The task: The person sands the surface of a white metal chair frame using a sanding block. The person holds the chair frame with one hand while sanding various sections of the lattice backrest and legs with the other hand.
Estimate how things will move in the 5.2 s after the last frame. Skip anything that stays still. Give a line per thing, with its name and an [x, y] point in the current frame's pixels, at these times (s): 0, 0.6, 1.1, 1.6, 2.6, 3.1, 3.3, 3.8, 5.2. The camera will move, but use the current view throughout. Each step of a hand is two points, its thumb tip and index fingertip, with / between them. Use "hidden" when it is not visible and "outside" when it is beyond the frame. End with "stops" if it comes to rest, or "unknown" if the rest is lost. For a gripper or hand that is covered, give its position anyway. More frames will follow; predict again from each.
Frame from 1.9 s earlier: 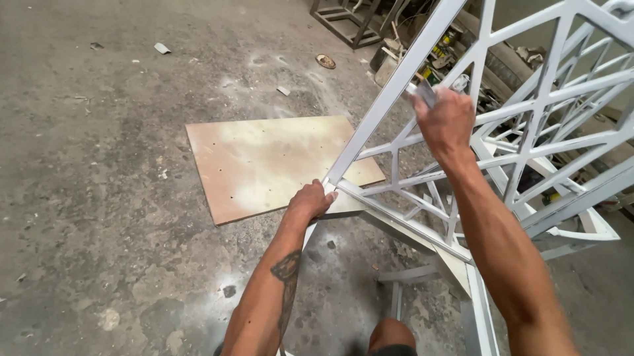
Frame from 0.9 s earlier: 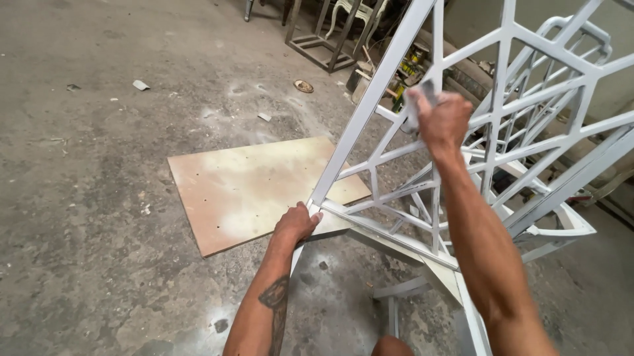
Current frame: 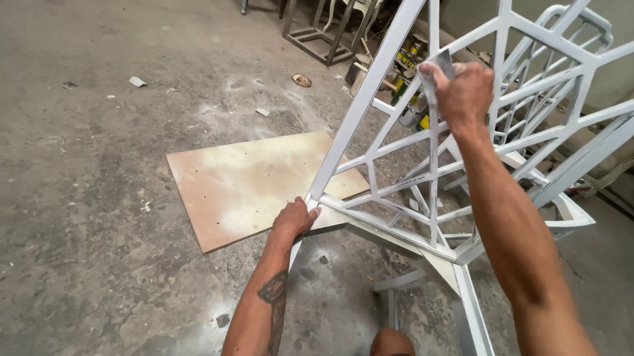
folded gray sandpaper: [437, 73] [395, 130] [394, 131] [372, 172] [394, 244] [376, 144] [382, 140] [385, 141] [382, 152]
left hand: [318, 209]/[301, 207] [318, 209]/[297, 204] [317, 208]/[298, 204] [320, 190]/[307, 190] [423, 254]/[398, 231] [383, 149]/[371, 148] [385, 147]/[377, 142] [390, 144]/[379, 143] [388, 153]/[381, 151]
right hand: [421, 71]/[434, 91] [380, 133]/[398, 145] [376, 138]/[398, 149] [368, 183]/[381, 188] [389, 269]/[388, 244] [384, 266]/[376, 258] [391, 271]/[378, 263] [396, 272]/[387, 275] [389, 270]/[382, 264]

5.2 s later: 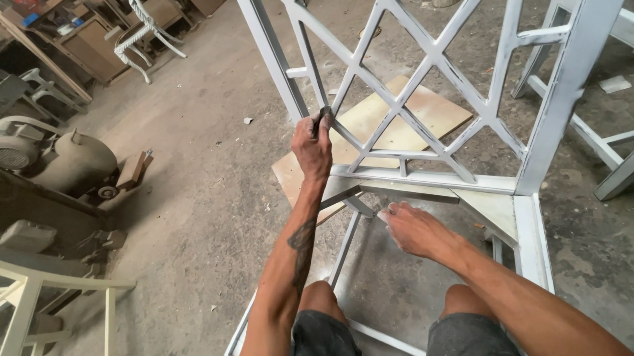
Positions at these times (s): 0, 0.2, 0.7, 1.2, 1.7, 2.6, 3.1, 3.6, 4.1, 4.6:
folded gray sandpaper: [322, 118] [323, 116] [322, 121] [316, 124] [320, 108] [298, 82] [308, 62] [305, 61] [302, 47] [326, 140]
left hand: [328, 116]/[323, 117] [325, 115]/[323, 121] [323, 124]/[320, 125] [323, 122]/[319, 125] [323, 108]/[321, 112] [307, 82]/[306, 69] [308, 52]/[305, 66] [308, 54]/[301, 89] [302, 33]/[305, 70] [330, 125]/[327, 157]
right hand: [392, 228]/[390, 222] [394, 230]/[393, 227] [399, 233]/[400, 230] [400, 234]/[402, 233] [402, 232]/[403, 233] [398, 237]/[403, 233] [396, 233]/[403, 237] [398, 232]/[406, 232] [399, 230]/[405, 230] [377, 213]/[381, 198]

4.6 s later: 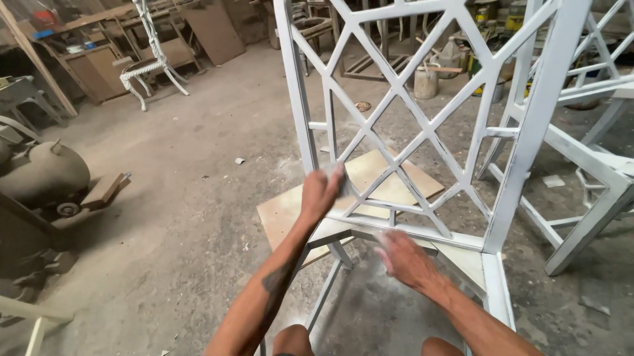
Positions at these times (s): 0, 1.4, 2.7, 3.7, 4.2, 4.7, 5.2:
folded gray sandpaper: [339, 181] [329, 94] [326, 108] [332, 112] [326, 118] [341, 110] [339, 95]
left hand: [345, 169]/[336, 196] [317, 228]/[311, 223] [321, 226]/[315, 224] stops
right hand: [373, 253]/[375, 240] [338, 110]/[322, 100] [341, 117]/[319, 113] [338, 131]/[323, 111] [332, 135]/[318, 116] [349, 128]/[334, 106] [353, 118]/[331, 91]

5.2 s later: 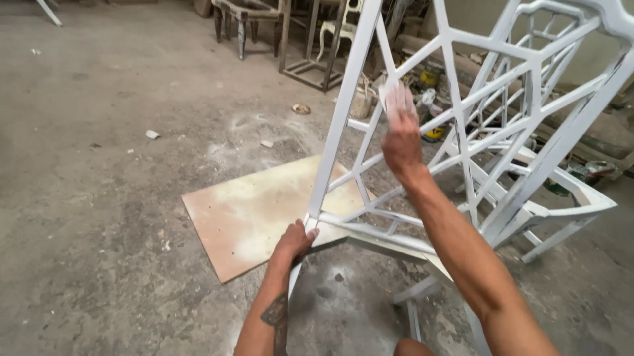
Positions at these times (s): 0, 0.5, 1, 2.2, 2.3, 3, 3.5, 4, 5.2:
folded gray sandpaper: [393, 99] [397, 119] [398, 105] [415, 126] [413, 119] [411, 96] [419, 138] [425, 131] [376, 216]
left hand: [317, 229]/[298, 222] [317, 228]/[298, 222] [318, 230]/[299, 225] [318, 230]/[302, 227] [318, 231]/[301, 227] [318, 230]/[305, 230] [315, 232]/[300, 227] [316, 231]/[300, 226] [356, 195]/[356, 209]
right hand: [396, 126]/[388, 93] [402, 145]/[391, 118] [401, 119]/[394, 96] [395, 130]/[417, 126] [397, 122]/[412, 118] [399, 97]/[413, 89] [405, 145]/[423, 143] [404, 131]/[426, 135] [368, 223]/[378, 207]

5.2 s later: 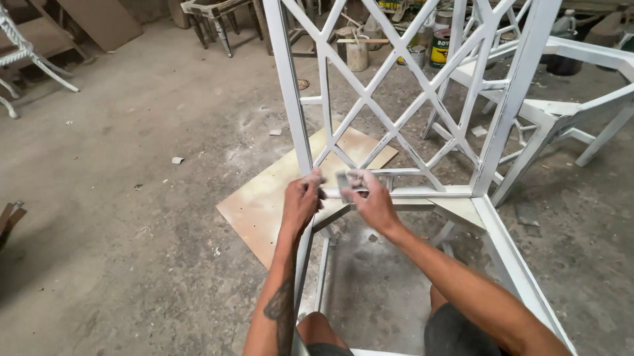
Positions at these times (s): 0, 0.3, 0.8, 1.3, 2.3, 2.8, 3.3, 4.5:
folded gray sandpaper: [348, 184] [358, 130] [357, 115] [353, 108] [365, 120] [360, 143] [350, 162] [359, 119]
left hand: [319, 172]/[328, 183] [321, 222]/[299, 211] [319, 220]/[299, 208] [317, 223]/[296, 210] [316, 222]/[298, 210] [316, 224]/[297, 210] [322, 214]/[309, 199] [362, 120]/[371, 120]
right hand: [341, 193]/[349, 174] [361, 126]/[354, 127] [362, 116]/[359, 108] [361, 109]/[359, 107] [359, 111]/[363, 118] [359, 136]/[367, 133] [352, 158]/[353, 152] [444, 212]/[448, 204]

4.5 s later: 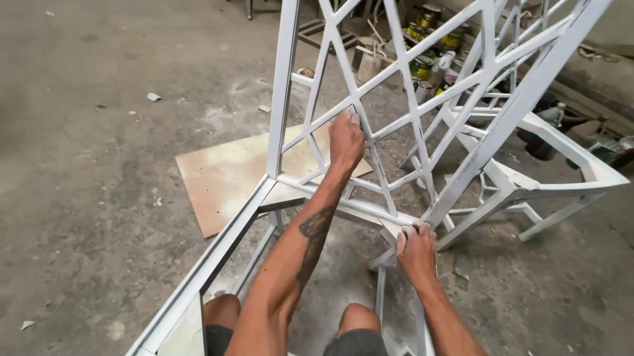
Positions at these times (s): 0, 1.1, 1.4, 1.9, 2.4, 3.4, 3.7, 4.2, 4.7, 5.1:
folded gray sandpaper: [353, 116] [346, 128] [352, 110] [353, 128] [376, 126] [354, 190] [337, 209] [308, 203] [377, 73] [368, 76]
left hand: [355, 118]/[363, 121] [345, 136]/[345, 139] [354, 122]/[355, 120] [350, 135]/[364, 131] [378, 137]/[372, 154] [353, 195]/[352, 209] [331, 214]/[329, 218] [313, 185]/[315, 197] [268, 184]/[269, 179] [272, 183]/[270, 181]
right hand: [398, 233]/[404, 227] [399, 236]/[404, 231] [400, 236]/[406, 231] [401, 234]/[407, 230] [401, 235]/[406, 230] [372, 217]/[389, 189] [329, 230]/[346, 199] [300, 208]/[311, 192] [375, 77]/[373, 84] [367, 76]/[363, 85]

